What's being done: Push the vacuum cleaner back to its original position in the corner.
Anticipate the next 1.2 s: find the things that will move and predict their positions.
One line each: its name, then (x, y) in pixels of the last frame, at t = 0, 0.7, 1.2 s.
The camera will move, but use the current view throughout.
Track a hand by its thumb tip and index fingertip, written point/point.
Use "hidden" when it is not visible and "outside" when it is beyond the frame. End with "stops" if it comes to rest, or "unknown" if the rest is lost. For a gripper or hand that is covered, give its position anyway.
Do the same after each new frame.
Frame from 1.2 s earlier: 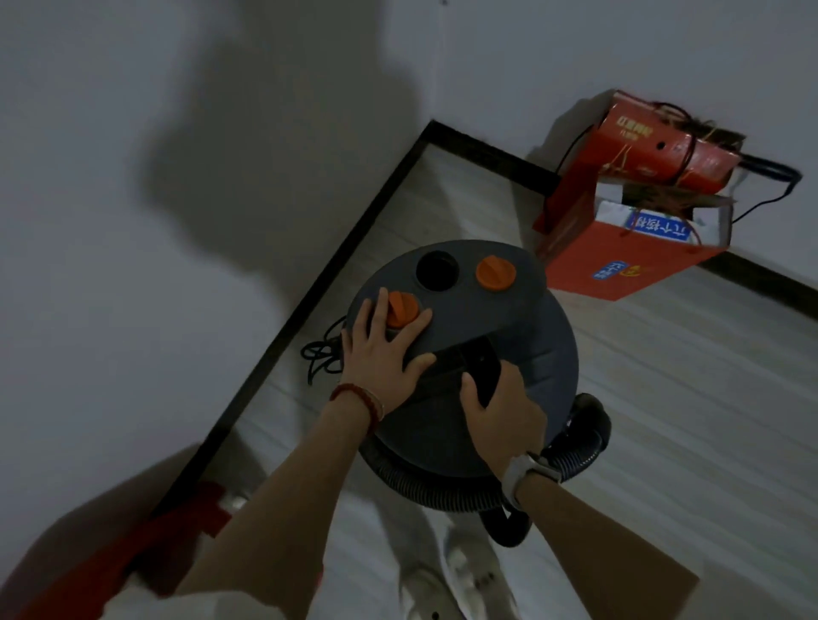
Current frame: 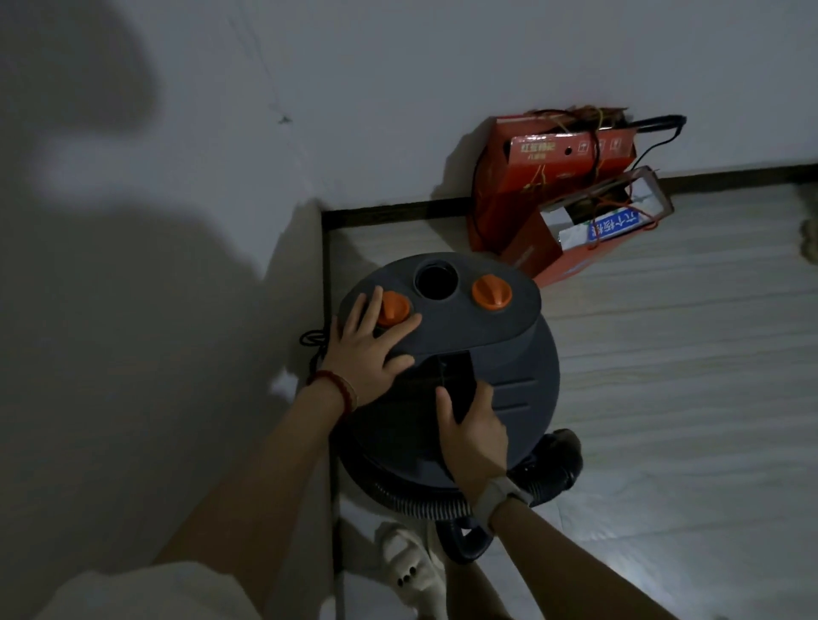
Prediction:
gray canister vacuum cleaner with orange knobs: (445, 373) (432, 214) (430, 177)
left hand: (415, 353)/(416, 311) (407, 194)/(409, 161) (406, 160)/(407, 129)
right hand: (436, 388)/(465, 368) (433, 210)/(452, 213) (429, 175)/(450, 180)

